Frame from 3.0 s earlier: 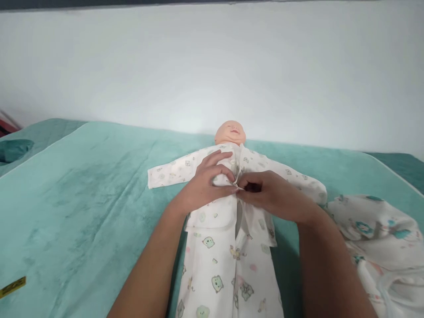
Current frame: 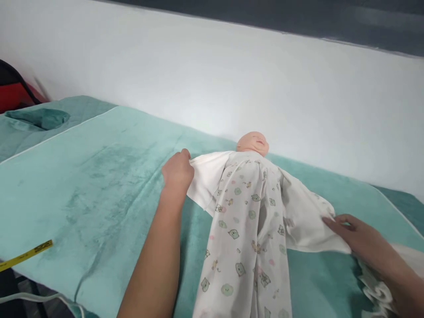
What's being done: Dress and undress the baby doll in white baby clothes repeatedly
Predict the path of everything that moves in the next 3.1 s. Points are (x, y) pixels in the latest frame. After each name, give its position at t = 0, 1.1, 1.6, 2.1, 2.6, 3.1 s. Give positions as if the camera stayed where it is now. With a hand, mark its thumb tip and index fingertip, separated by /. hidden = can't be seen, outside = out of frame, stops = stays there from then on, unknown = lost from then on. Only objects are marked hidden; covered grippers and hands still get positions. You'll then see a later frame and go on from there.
white printed baby jacket: (255, 190) (249, 187) (246, 190) (242, 184) (248, 189) (250, 193)
baby doll in printed clothes: (249, 216) (249, 216) (249, 209) (269, 205) (254, 206) (244, 214)
left hand: (182, 168)/(189, 160) (210, 155)/(211, 158) (209, 157)/(211, 161) (206, 161)/(214, 153) (205, 160)/(211, 158) (203, 166)/(207, 159)
right hand: (325, 220)/(335, 229) (276, 163)/(272, 157) (215, 166)/(214, 165) (239, 154)/(237, 150) (262, 157)/(255, 153) (299, 184)/(294, 174)

